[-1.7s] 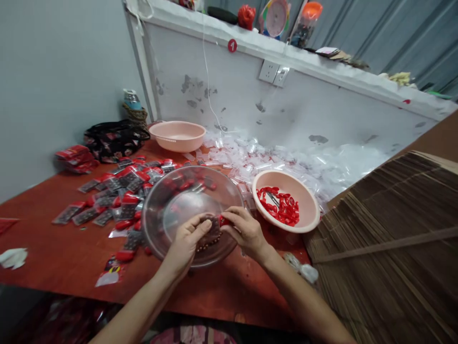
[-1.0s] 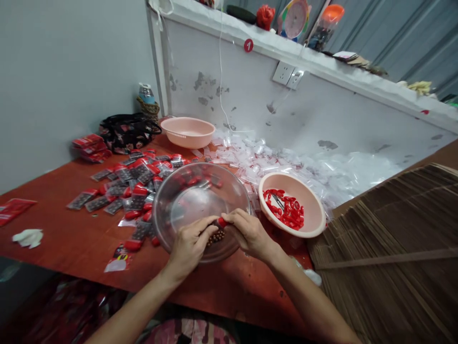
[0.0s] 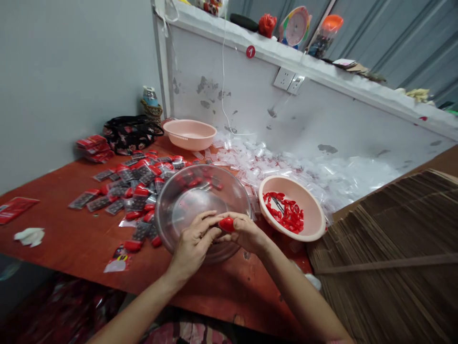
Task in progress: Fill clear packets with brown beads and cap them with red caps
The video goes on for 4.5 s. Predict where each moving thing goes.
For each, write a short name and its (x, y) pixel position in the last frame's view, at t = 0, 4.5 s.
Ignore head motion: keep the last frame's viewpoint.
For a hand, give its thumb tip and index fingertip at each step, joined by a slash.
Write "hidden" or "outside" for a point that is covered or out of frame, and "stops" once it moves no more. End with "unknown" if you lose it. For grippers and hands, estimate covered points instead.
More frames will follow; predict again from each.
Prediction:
clear bead packet: (218, 226) (88, 222)
red flip cap: (226, 225) (98, 229)
left hand: (218, 227)/(225, 220) (176, 224)/(155, 202)
right hand: (234, 222)/(219, 219) (223, 223)/(225, 223)

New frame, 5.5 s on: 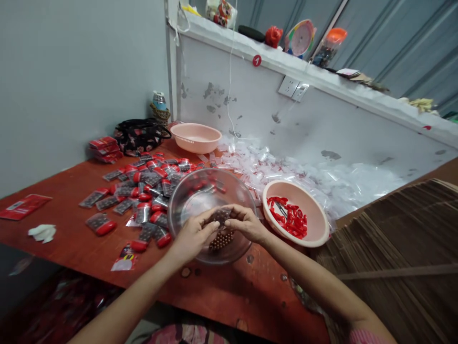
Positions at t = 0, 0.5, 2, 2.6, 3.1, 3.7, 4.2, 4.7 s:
clear bead packet: (222, 217) (224, 217) (217, 215) (223, 215) (228, 207) (226, 214) (230, 221) (222, 227)
red flip cap: hidden hidden hidden hidden hidden hidden (237, 217) (227, 224)
left hand: (219, 222)/(226, 209) (227, 222)/(228, 208) (222, 219)/(221, 207) (227, 218)/(224, 209) (234, 216)/(230, 209) (230, 217)/(229, 210) (229, 225)/(235, 215) (221, 229)/(227, 222)
right hand: (227, 224)/(220, 212) (257, 205)/(253, 203) (232, 201)/(230, 198) (293, 197)/(289, 197) (284, 208)/(282, 209) (280, 194)/(279, 192) (242, 222)/(234, 211) (233, 230)/(226, 221)

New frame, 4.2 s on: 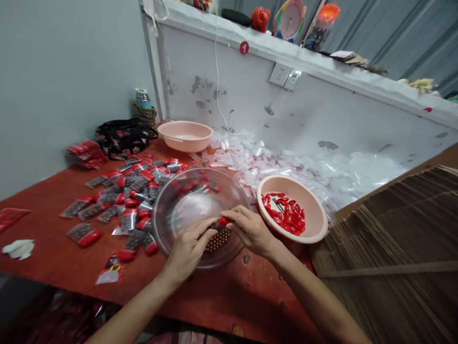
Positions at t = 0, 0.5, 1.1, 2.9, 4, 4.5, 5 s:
clear bead packet: (216, 226) (207, 232) (207, 226) hidden hidden hidden hidden
red flip cap: (223, 221) (213, 229) (216, 216) hidden hidden hidden hidden
clear bead packet: hidden hidden hidden hidden (252, 221) (213, 235) (198, 235)
left hand: (215, 229)/(223, 218) (207, 235)/(215, 226) (206, 226)/(212, 214) (170, 238)/(149, 219) (175, 230)/(161, 207) (175, 228)/(160, 207) (173, 228)/(155, 206)
right hand: (229, 226)/(220, 215) (219, 235)/(212, 225) (237, 219)/(226, 216) (249, 219)/(246, 211) (251, 228)/(244, 217) (215, 236)/(216, 236) (202, 248)/(193, 231)

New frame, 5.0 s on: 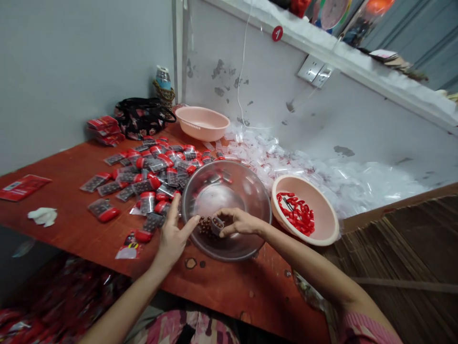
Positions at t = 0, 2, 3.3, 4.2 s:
clear bead packet: (218, 226) (247, 210) (239, 222) (226, 203)
red flip cap: hidden hidden (262, 230) (249, 215)
left hand: (196, 216)/(179, 192) (250, 217)/(245, 205) (239, 225)/(244, 213) (227, 205)/(230, 199)

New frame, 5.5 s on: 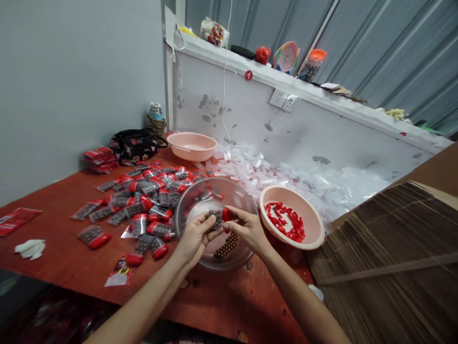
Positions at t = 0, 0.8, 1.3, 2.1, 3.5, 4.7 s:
clear bead packet: (215, 218) (220, 220) (222, 220) (221, 224) (221, 228) (221, 215)
red flip cap: (227, 214) (228, 217) (229, 215) (226, 222) (228, 228) (226, 215)
left hand: (217, 218)/(218, 214) (220, 219)/(221, 214) (222, 224)/(225, 215) (221, 228)/(227, 221) (221, 232)/(228, 224) (215, 218)/(218, 208)
right hand: (227, 223)/(224, 208) (232, 217)/(228, 208) (232, 220)/(227, 211) (229, 227)/(226, 221) (230, 226)/(216, 225) (256, 225)/(251, 213)

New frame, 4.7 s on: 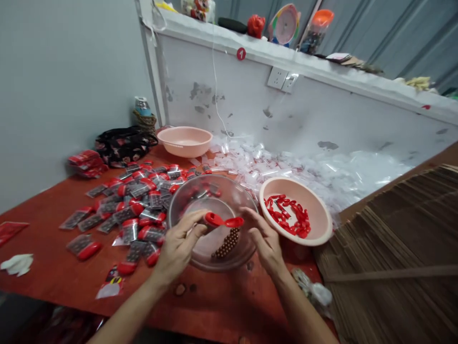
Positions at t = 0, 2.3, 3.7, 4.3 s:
clear bead packet: (206, 226) (108, 235) stops
red flip cap: (217, 221) (107, 229) stops
clear bead packet: hidden (267, 244) (229, 234) (207, 250)
left hand: (204, 225)/(208, 213) (174, 208)/(152, 185) (181, 240)/(161, 221) (181, 240)/(161, 222)
right hand: (253, 229)/(247, 215) (268, 246)/(264, 237) (229, 233)/(232, 233) (215, 260)/(199, 249)

